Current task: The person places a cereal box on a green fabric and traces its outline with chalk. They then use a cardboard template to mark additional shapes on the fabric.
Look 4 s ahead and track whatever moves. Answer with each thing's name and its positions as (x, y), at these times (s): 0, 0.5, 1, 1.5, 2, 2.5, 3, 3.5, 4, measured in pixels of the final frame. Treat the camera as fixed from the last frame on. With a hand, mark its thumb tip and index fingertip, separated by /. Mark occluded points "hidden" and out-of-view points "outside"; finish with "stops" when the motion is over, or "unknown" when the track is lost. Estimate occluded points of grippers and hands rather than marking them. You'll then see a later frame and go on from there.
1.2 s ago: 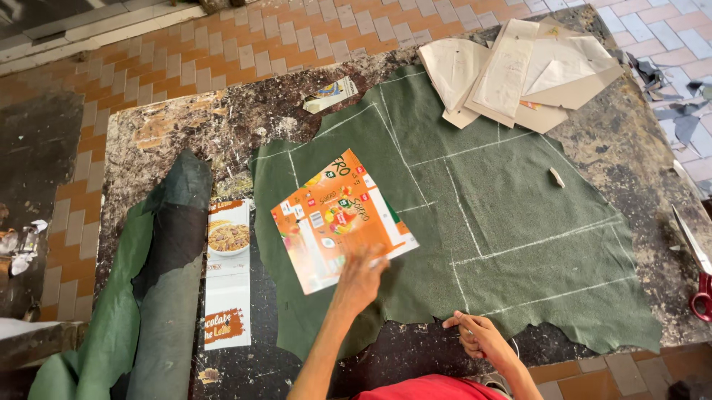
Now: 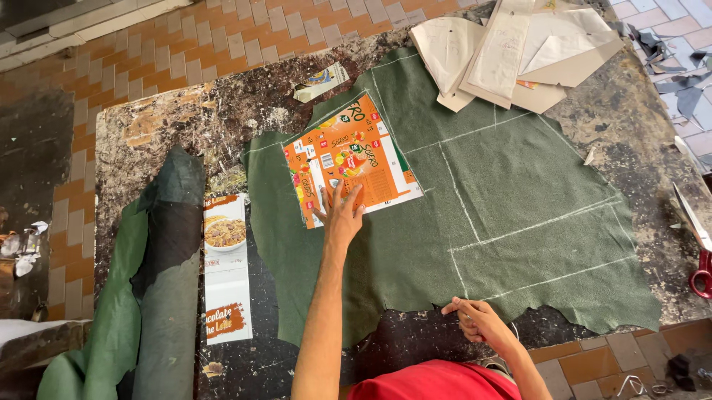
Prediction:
large orange trapezoid cardboard template: (349, 162) (350, 162) (346, 160) (350, 161) (350, 160) (350, 161) (354, 236) (368, 305) (275, 281)
left hand: (365, 207)/(359, 184) (365, 206)/(359, 181) (365, 200)/(355, 173) (369, 203)/(360, 177) (369, 202)/(359, 176) (368, 203)/(358, 176) (376, 294)/(359, 265) (328, 316)/(278, 279) (247, 298)/(230, 288)
right hand: (457, 297)/(446, 313) (457, 299)/(446, 313) (457, 299)/(446, 314) (457, 298)/(446, 313) (457, 298)/(445, 313) (455, 298)/(445, 314) (457, 301)/(447, 316) (461, 315)/(451, 331) (456, 299)/(447, 314)

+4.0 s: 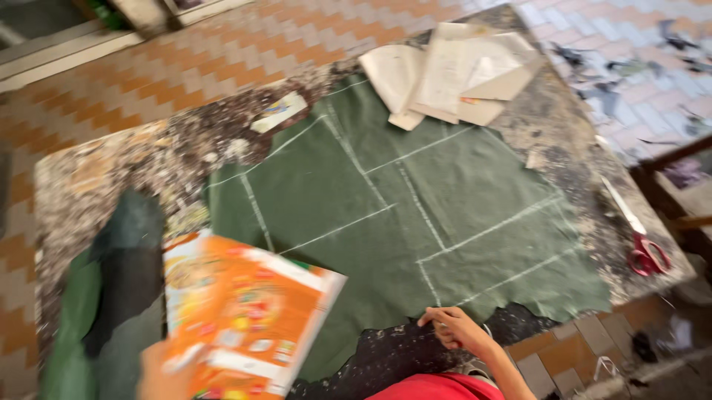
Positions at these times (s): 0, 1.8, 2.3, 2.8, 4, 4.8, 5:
large orange trapezoid cardboard template: (247, 317) hidden hidden (127, 344) stops
smaller orange polygonal cardboard template: (498, 69) (498, 69) (497, 58) (583, 30) (351, 281) (353, 265) (355, 266)
right hand: (430, 310)/(424, 326) (477, 94)/(502, 88) (501, 71)/(498, 81) (524, 111)/(532, 104) (416, 277)/(422, 277) (416, 265)/(422, 263) (417, 269)/(422, 267)

